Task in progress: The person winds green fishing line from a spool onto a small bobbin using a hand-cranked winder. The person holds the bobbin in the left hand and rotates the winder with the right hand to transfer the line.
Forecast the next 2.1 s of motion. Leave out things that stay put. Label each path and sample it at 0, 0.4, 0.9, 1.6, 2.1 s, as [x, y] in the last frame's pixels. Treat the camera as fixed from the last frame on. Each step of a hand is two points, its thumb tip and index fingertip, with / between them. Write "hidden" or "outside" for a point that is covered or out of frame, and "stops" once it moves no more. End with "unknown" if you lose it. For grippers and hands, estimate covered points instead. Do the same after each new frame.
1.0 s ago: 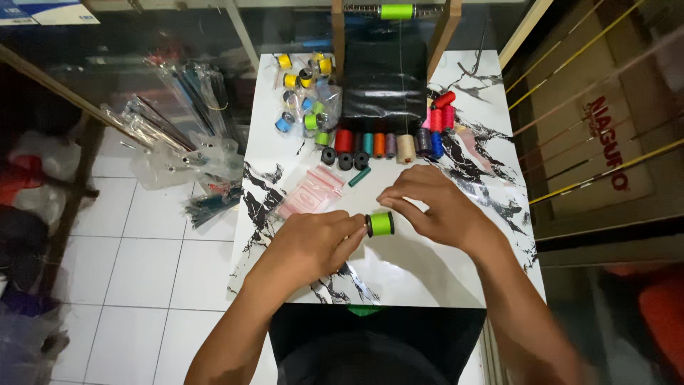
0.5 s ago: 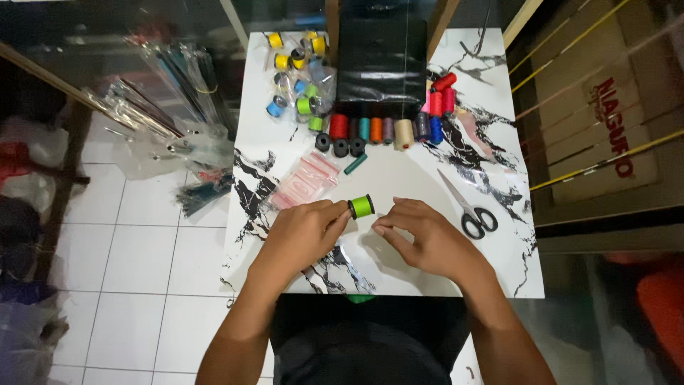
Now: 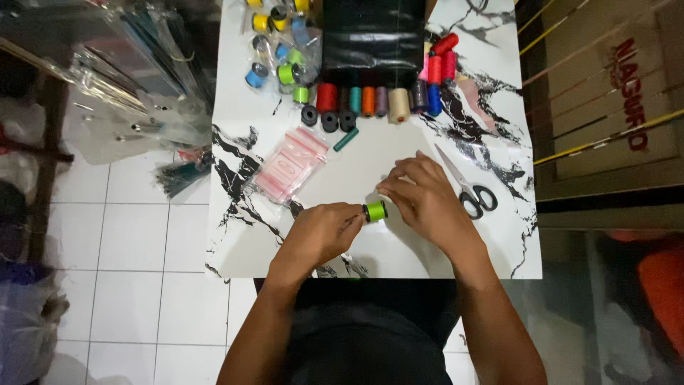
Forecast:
small black bobbin of green line on a metal rod: [375, 212] [389, 216] [393, 214] [412, 225] [416, 220]
left hand: [361, 218]/[368, 212] [385, 220]/[380, 217] [388, 222]/[388, 206] [411, 234]/[407, 216] [421, 224]/[416, 221]
right hand: [385, 192]/[381, 188] [393, 192]/[389, 190] [397, 191]/[389, 190] [419, 200]/[424, 177] [417, 201]/[424, 176]

